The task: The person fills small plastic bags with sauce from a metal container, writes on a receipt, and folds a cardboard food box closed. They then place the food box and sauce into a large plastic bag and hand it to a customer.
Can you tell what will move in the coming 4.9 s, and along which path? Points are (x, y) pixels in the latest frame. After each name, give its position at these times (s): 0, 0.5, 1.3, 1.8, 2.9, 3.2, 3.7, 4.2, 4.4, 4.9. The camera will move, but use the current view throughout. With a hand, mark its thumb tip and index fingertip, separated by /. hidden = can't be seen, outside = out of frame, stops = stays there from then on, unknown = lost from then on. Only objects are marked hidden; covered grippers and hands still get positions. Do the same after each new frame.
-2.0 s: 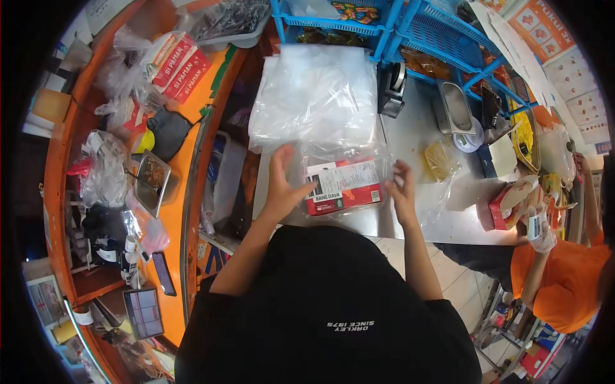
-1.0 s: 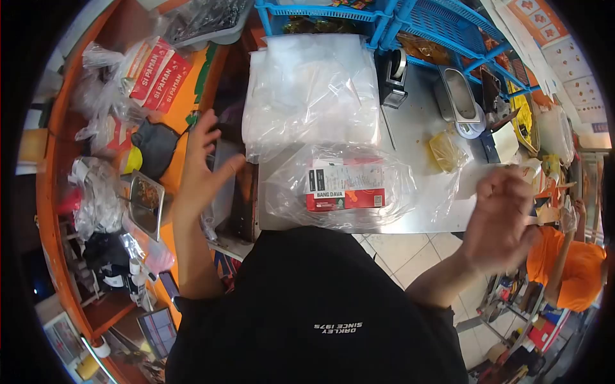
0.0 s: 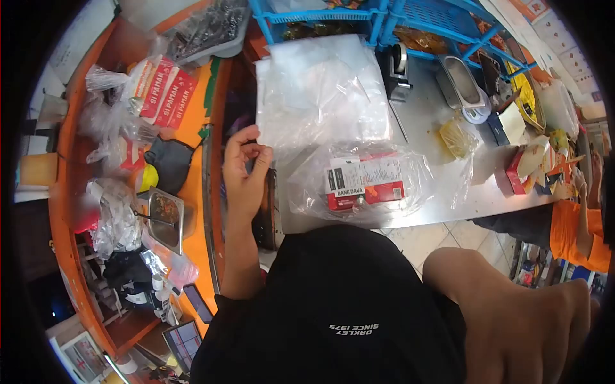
left hand: (268, 147)/(256, 127) (309, 119)/(300, 97) outside outside outside stops

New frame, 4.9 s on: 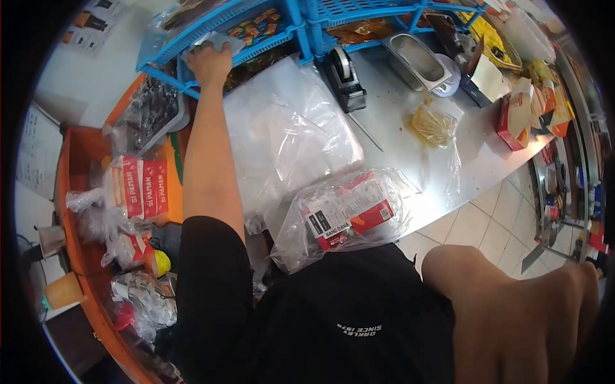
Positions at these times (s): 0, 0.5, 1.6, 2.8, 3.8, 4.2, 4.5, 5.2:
small clear plastic bag: hidden hidden hidden hidden (200, 60) (164, 102) (235, 162) (292, 220)
left hand: (227, 41)/(212, 41) (226, 42)/(210, 42) (226, 41)/(211, 41) (200, 38)/(190, 37) (184, 61)/(181, 62) (147, 136)/(145, 132) (233, 191)/(224, 176) (346, 238)/(326, 202)

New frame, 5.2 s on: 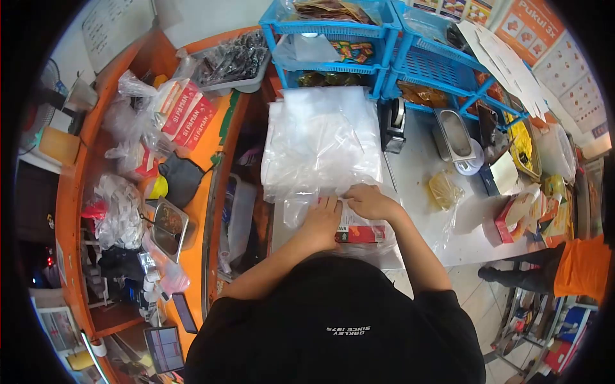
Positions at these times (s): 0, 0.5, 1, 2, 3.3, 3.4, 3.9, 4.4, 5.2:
red food box with receipt: (354, 225) (353, 234) (354, 233) (327, 225) (326, 227) (315, 215) (336, 226) (354, 228) (337, 219)
large clear plastic bag: (353, 227) (347, 229) (352, 229) (340, 222) (341, 227) (319, 216) (339, 222) (352, 218) (335, 225)
bagged yellow sauce container: (444, 190) (444, 190) (444, 190) (444, 190) (444, 190) (444, 190) (444, 190) (444, 190) (375, 225)
small clear plastic bag: (306, 205) (309, 221) hidden hidden hidden hidden hidden hidden hidden
wrapped black plastic utensil: hidden hidden hidden hidden (162, 34) (193, 20) hidden hidden hidden
left hand: (341, 241)/(341, 204) (336, 254)/(327, 213) (328, 243)/(336, 211) (203, 91)/(198, 82) (176, 51)/(177, 48) (204, 57)/(208, 51) (299, 188)/(308, 168) (331, 198)/(329, 177) (380, 243)/(389, 220)
right hand: (343, 199)/(341, 196) (320, 198)/(327, 207) (323, 195)/(320, 209) (335, 204)/(342, 207) (334, 203)/(345, 206) (329, 187)/(341, 188) (345, 199)/(336, 193) (393, 195)/(392, 193) (410, 232)/(391, 218)

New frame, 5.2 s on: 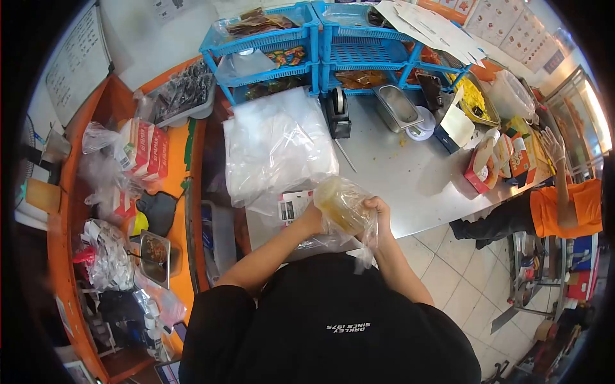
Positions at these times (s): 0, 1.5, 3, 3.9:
red food box with receipt: (303, 208) (295, 221) (263, 231) (252, 228)
large clear plastic bag: (304, 215) (306, 216) (279, 225) (250, 221)
bagged yellow sauce container: (342, 206) hidden (319, 238) hidden
left hand: (350, 220)/(352, 196) (337, 154)/(349, 158) (213, 206)/(218, 196) (258, 244)/(242, 176)
right hand: (370, 198)/(350, 191) (319, 220)/(328, 197) (356, 180)/(357, 184) (260, 216)/(259, 216)

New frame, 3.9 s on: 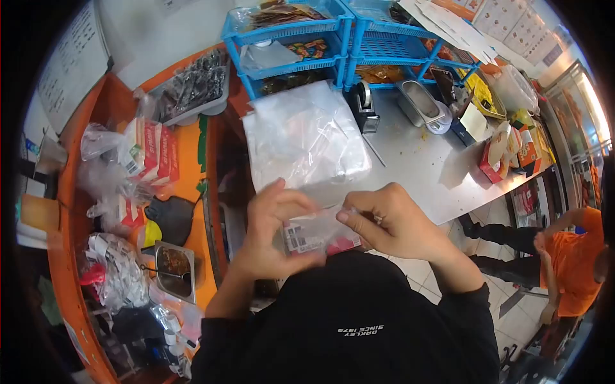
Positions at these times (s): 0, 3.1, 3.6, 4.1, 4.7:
red food box with receipt: (322, 233) hidden hidden (171, 333) (173, 337)
large clear plastic bag: (325, 227) hidden hidden (175, 331) (177, 335)

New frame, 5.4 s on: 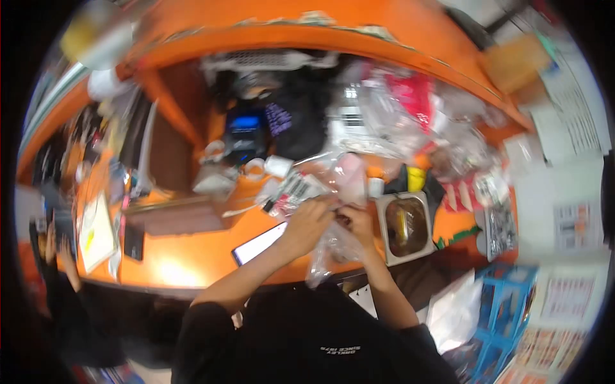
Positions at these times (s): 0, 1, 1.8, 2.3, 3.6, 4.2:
red food box with receipt: (303, 195) (344, 209) (322, 206) (316, 206) (319, 210) (315, 204)
large clear plastic bag: (322, 216) (344, 223) (327, 222) (329, 224) (317, 220) (315, 217)
bagged stack of red food boxes: (473, 190) (473, 190) (488, 202) (526, 153) (468, 66) (468, 66)
left hand: (325, 221)/(331, 211) (331, 214)/(328, 214) (315, 217)/(313, 214) (326, 219)/(320, 219) (318, 214)/(319, 211) (321, 217)/(321, 211)
right hand: (337, 218)/(336, 212) (429, 221)/(429, 215) (530, 191)/(524, 191) unknown

